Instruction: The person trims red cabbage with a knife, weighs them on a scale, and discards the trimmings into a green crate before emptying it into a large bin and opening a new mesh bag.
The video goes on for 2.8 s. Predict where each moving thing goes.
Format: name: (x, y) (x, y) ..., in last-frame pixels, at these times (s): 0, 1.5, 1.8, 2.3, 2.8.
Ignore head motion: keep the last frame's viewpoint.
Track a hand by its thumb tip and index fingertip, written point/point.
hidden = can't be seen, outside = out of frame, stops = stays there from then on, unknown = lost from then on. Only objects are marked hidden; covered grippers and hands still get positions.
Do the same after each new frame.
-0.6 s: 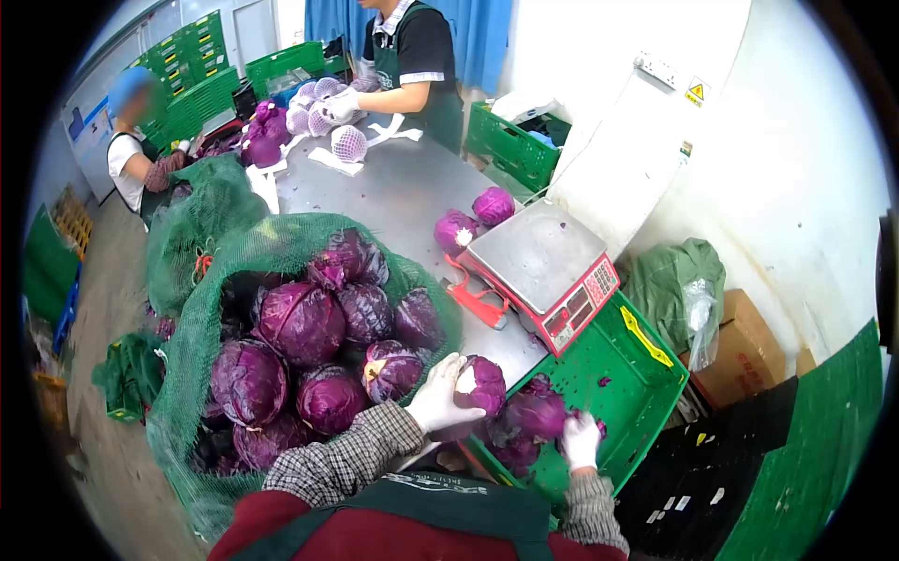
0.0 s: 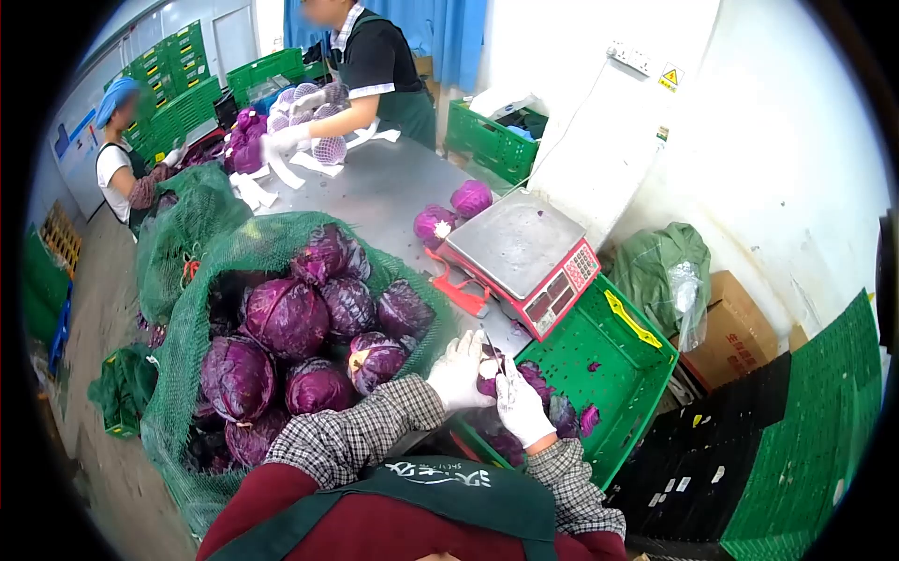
trimmed red cabbage: (486, 373) (472, 360) (470, 361) (470, 361) (481, 358)
small knife: (494, 356) (494, 359) (494, 366) (512, 380) (501, 367)
left hand: (492, 400)/(476, 332) (470, 385)/(451, 329) (468, 383)/(449, 329) (472, 382)/(447, 333) (486, 383)/(457, 326)
right hand: (498, 379)/(505, 355) (486, 371)/(493, 351) (491, 376)/(489, 371) (507, 386)/(507, 384) (503, 375)/(507, 374)

